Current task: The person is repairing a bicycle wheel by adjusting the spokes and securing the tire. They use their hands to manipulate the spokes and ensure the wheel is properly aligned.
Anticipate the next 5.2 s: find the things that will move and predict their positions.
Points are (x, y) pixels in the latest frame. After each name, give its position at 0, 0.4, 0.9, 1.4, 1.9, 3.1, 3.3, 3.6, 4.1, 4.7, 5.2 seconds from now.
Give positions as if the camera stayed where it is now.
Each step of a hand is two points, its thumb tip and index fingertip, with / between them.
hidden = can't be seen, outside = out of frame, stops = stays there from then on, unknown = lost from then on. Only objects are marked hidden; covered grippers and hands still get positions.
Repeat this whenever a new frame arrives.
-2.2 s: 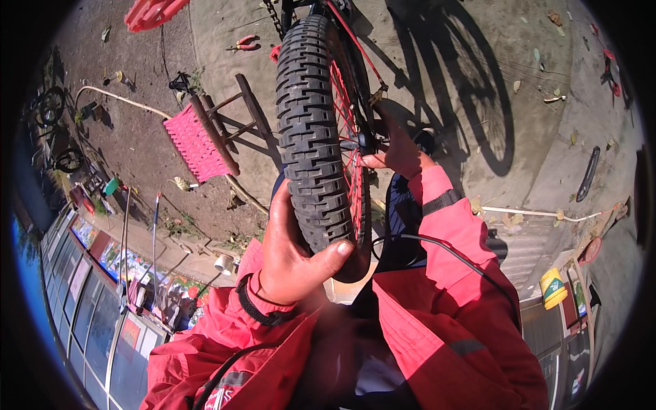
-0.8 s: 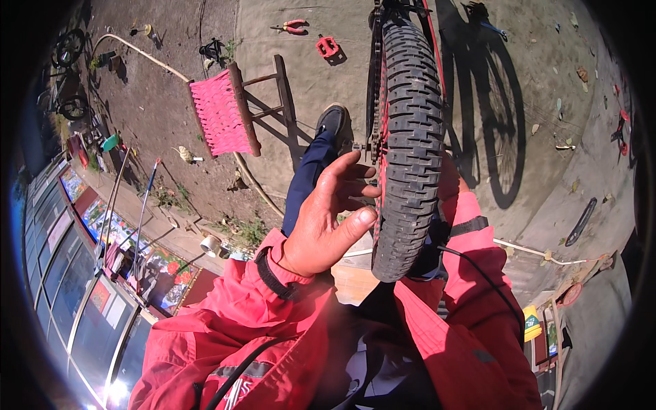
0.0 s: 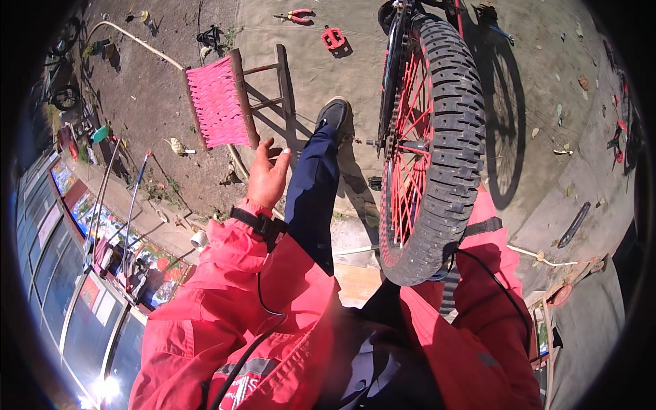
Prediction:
wooden folding stool with pink woven seat: (232, 99) (232, 99) (238, 104) (242, 112) (241, 231) (344, 312) (374, 325) (410, 336) (482, 234) (527, 200) (535, 203)
bicycle with red-spoked wheel: (428, 143) (444, 152) (462, 162) (461, 165) (381, 133) (425, 132) (423, 132) (432, 136) (447, 128) (449, 139) (452, 143)
left hand: (287, 150)/(272, 138) (256, 126)/(235, 117) (246, 55)/(229, 41) (245, 75)/(237, 66) (232, 230)/(224, 223) (354, 323)/(346, 322) (380, 332)/(374, 332) (422, 325)/(417, 328) (461, 278)/(458, 278) (495, 252)/(495, 251) (478, 251)/(478, 250)
right hand: (439, 194)/(461, 160) (447, 210)/(470, 177) (449, 219)/(474, 189) (442, 210)/(467, 178) (409, 156)/(420, 114) (443, 158)/(437, 117) (432, 151)/(426, 116) (440, 149)/(432, 113) (454, 139)/(448, 102) (457, 150)/(450, 115) (453, 155)/(448, 124)

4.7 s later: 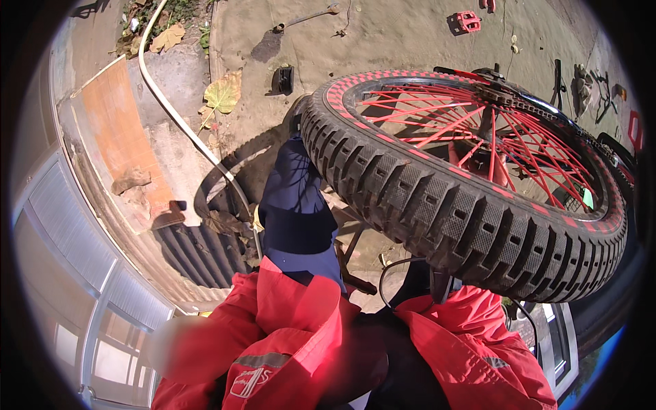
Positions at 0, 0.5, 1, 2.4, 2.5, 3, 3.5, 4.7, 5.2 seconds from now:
wooden folding stool with pink woven seat: (348, 261) (352, 270) hidden hidden hidden hidden hidden (358, 210) (358, 210)
bicycle with red-spoked wheel: (466, 164) (471, 169) (470, 160) (501, 104) (501, 102) (499, 101) (508, 127) (504, 121) (493, 108)
left hand: (275, 267)/(272, 266) (258, 248)/(257, 247) (239, 187)/(239, 186) (502, 156)/(519, 149) (496, 151)/(516, 148) (494, 150)/(512, 150) (487, 146)/(509, 151) (467, 145)/(488, 153) (453, 146)/(475, 155)
right hand: (473, 179)/(488, 159) (468, 177)/(482, 159) (471, 159)/(483, 144) (483, 133)/(488, 114) (478, 133)/(485, 115) (471, 128)/(475, 109) (465, 131)/(457, 112) (444, 114)/(448, 110) (436, 110)/(439, 97)

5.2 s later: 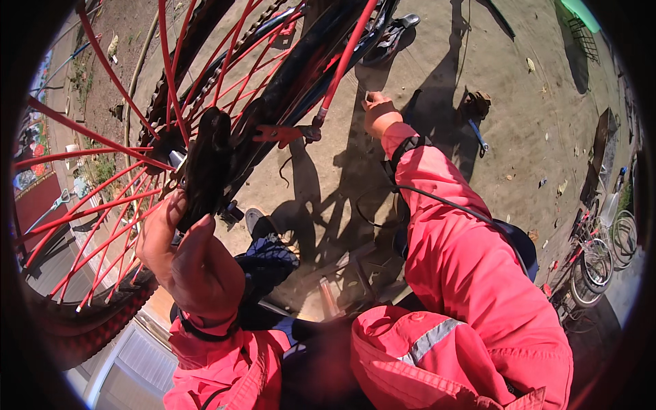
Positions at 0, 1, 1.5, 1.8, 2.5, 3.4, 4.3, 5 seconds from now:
bicycle with red-spoked wheel: (179, 149) (182, 147) (178, 149) (168, 154) (156, 165) (153, 166) (151, 171) (159, 163)
small metal bolt: hidden hidden hidden (364, 145) (340, 181) (341, 118) (335, 125) (243, 69)
left hand: (199, 226)/(205, 217) (197, 227)/(202, 218) (199, 226)/(206, 216) (206, 223)/(212, 208) (220, 201)/(210, 189) (209, 206)/(196, 195) (200, 219)/(187, 208) (200, 219)/(187, 204)
right hand: (369, 117)/(363, 102) (364, 158)/(373, 151) (368, 151)/(378, 152) (360, 154)/(366, 151) (351, 189)/(342, 183) (361, 107)/(347, 108) (361, 122)/(337, 100) (247, 78)/(250, 61)

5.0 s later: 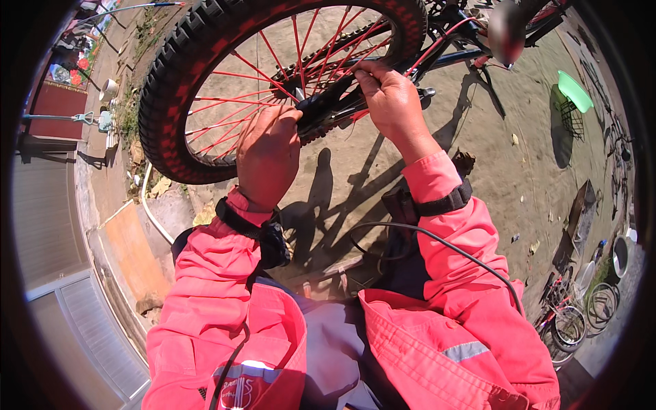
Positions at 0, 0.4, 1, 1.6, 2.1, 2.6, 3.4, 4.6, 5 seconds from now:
left hand: (291, 130)/(296, 113) (292, 128)/(290, 112) (303, 120)/(303, 106) (304, 114)/(305, 102) (304, 113)/(309, 98) (342, 97)/(350, 80) (340, 95)/(352, 84) (349, 94)/(352, 84) (347, 92)/(352, 84)
right hand: (357, 73)/(355, 68) (358, 73)/(355, 68) (359, 74)/(354, 69) (356, 75)/(353, 72) (357, 75)/(350, 73) (359, 73)/(349, 71) (408, 87)/(396, 77) (371, 89)/(365, 86) (367, 86)/(364, 83)

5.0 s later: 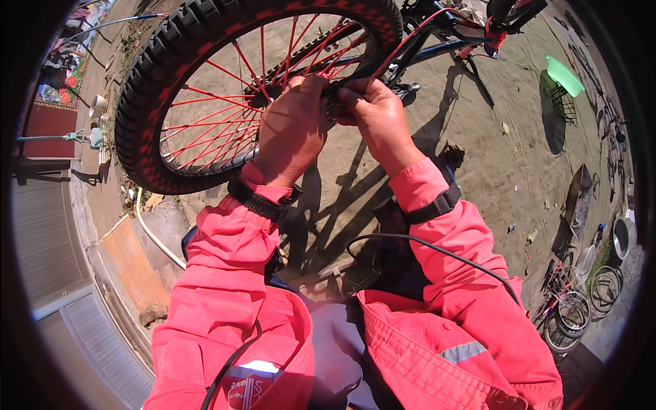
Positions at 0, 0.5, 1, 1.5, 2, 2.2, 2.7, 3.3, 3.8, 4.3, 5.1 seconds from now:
red brake cable with metal bracket: (387, 61) (387, 61) (387, 61) (387, 61) (387, 61) (387, 61) (365, 88) (371, 89) (361, 83) (361, 78) (357, 58)
left hand: (320, 97)/(325, 88) (321, 98)/(325, 87) (318, 97)/(325, 86) (322, 97)/(324, 86) (320, 98)/(323, 87) (320, 98)/(323, 88) (320, 97)/(324, 86) (322, 97)/(325, 88) (325, 96)/(324, 92) (349, 111)/(333, 103) (344, 115)/(328, 100)
right hand: (342, 87)/(339, 84) (338, 89)/(338, 86) (336, 95)/(337, 87) (341, 95)/(347, 88) (336, 97)/(349, 88) (340, 98)/(352, 90) (352, 102)/(346, 107) (366, 104)/(361, 97) (364, 96)/(359, 87) (362, 91)/(356, 80) (352, 62)/(354, 68)

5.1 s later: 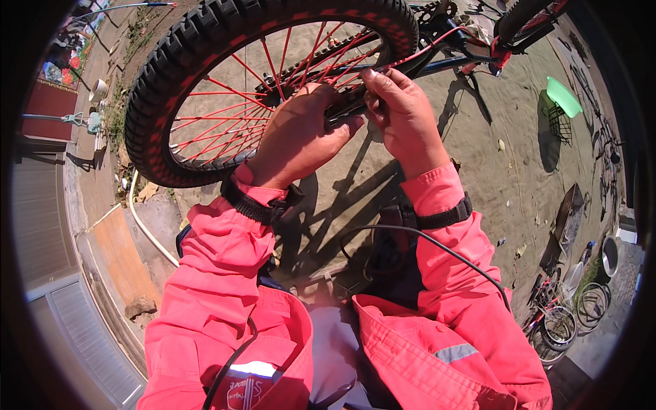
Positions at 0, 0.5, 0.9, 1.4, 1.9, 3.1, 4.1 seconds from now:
left hand: (354, 122)/(339, 106) (339, 117)/(327, 85) (336, 112)/(332, 75) (339, 112)/(331, 76) (340, 112)/(331, 80) (336, 107)/(338, 81) (338, 104)/(339, 81)
right hand: (368, 72)/(369, 78) (363, 64)/(365, 67) (355, 64)/(355, 68) (352, 65)/(351, 72) (352, 69)/(349, 75) (358, 101)/(354, 105) (353, 101)/(361, 97)

